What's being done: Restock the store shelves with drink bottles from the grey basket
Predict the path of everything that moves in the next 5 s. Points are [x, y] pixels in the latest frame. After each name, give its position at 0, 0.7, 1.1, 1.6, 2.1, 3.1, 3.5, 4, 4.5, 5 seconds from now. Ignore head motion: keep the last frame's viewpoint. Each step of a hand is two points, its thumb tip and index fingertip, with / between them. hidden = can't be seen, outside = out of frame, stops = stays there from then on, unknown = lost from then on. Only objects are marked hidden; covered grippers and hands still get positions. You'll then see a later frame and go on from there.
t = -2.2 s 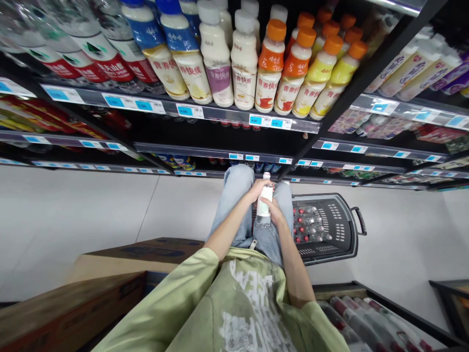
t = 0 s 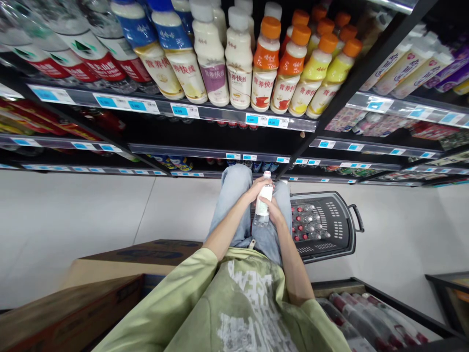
clear bottle with white cap and white illustrated label: [264, 199] [262, 201] [262, 201] [262, 201] [263, 203] [273, 196] [271, 197] [270, 200] stops
left hand: [273, 182]/[271, 182] [269, 185]/[269, 183] [269, 185]/[269, 182] [269, 185]/[268, 183] [262, 177]/[266, 181] [277, 176]/[277, 179] [275, 177]/[277, 179] [273, 178]/[281, 181] stops
right hand: [258, 197]/[259, 194] [256, 199]/[258, 196] [256, 199]/[258, 196] [256, 198]/[257, 196] [261, 231]/[255, 219] [258, 213]/[272, 204] [258, 214]/[269, 205] [257, 222]/[263, 203] [256, 219]/[259, 212] [256, 220]/[260, 210]

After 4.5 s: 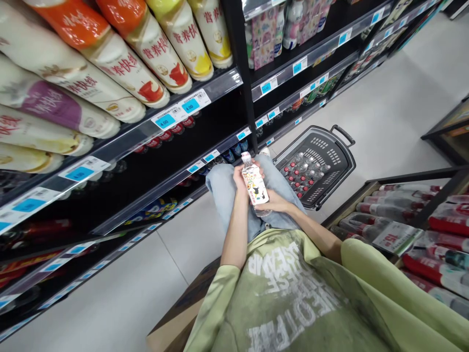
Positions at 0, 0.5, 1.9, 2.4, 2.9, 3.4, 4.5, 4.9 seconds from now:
clear bottle with white cap and white illustrated label: [255, 184] [256, 184] [257, 182] [258, 180] [258, 182] [269, 193] [278, 193] [293, 183]
left hand: [243, 161]/[254, 158] [244, 162]/[255, 157] [247, 158]/[254, 159] [258, 165]/[254, 160] [248, 166]/[254, 159] [274, 177]/[279, 172] [265, 175]/[267, 174] [265, 177]/[269, 175]
right hand: [253, 209]/[252, 200] [254, 209]/[252, 197] [253, 204]/[255, 192] [253, 197]/[260, 187] [266, 182]/[271, 190] [282, 173]/[282, 173] [292, 180]/[294, 181] unknown

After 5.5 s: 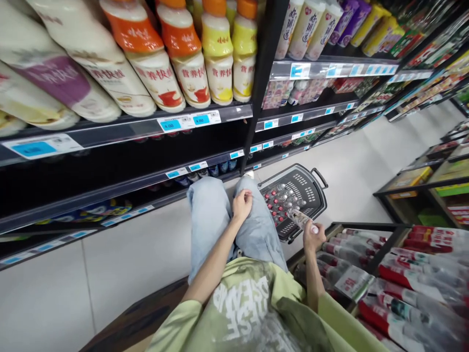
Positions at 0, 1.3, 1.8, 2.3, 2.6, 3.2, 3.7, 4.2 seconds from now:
clear bottle with white cap and white illustrated label: [302, 220] [307, 194] [305, 198] [303, 203] stops
left hand: [248, 197]/[253, 195] [260, 184]/[260, 188] [258, 184]/[259, 187] [259, 183]/[260, 186] [260, 184]/[260, 187] [258, 191]/[261, 194] [253, 206]/[260, 206] [250, 203]/[254, 196]
right hand: [311, 219]/[313, 227] [311, 191]/[313, 192] unknown

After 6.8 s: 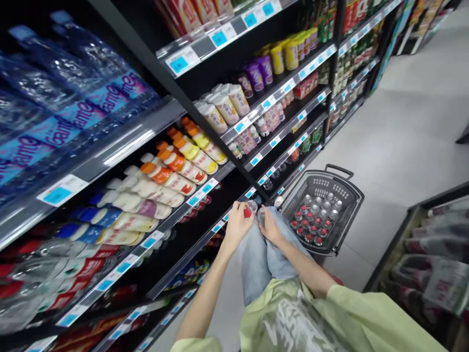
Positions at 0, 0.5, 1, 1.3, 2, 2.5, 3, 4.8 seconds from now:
small water bottle with red cap and red label: [248, 211] [256, 218] [256, 214] [257, 215] [261, 224] [260, 223] [262, 230] [265, 234]
left hand: [251, 213]/[249, 210] [250, 205]/[253, 207] [244, 205]/[250, 205] [246, 206]/[250, 208] [255, 207]/[259, 213] [251, 207]/[253, 213] [253, 212]/[254, 219] [256, 213]/[258, 216]
right hand: [260, 223]/[260, 207] [259, 228]/[262, 217] [257, 227]/[266, 222] [258, 227]/[265, 215] [262, 222]/[264, 218] [263, 233]/[265, 218] [264, 226]/[268, 236] unknown

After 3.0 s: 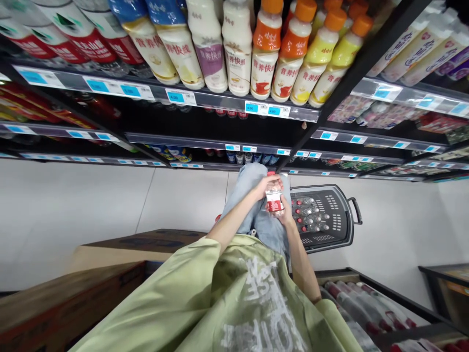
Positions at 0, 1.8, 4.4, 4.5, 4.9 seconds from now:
left hand: [283, 175]/[278, 181] [283, 178]/[279, 181] [283, 179]/[280, 183] [283, 179]/[280, 182] [273, 180]/[279, 176]

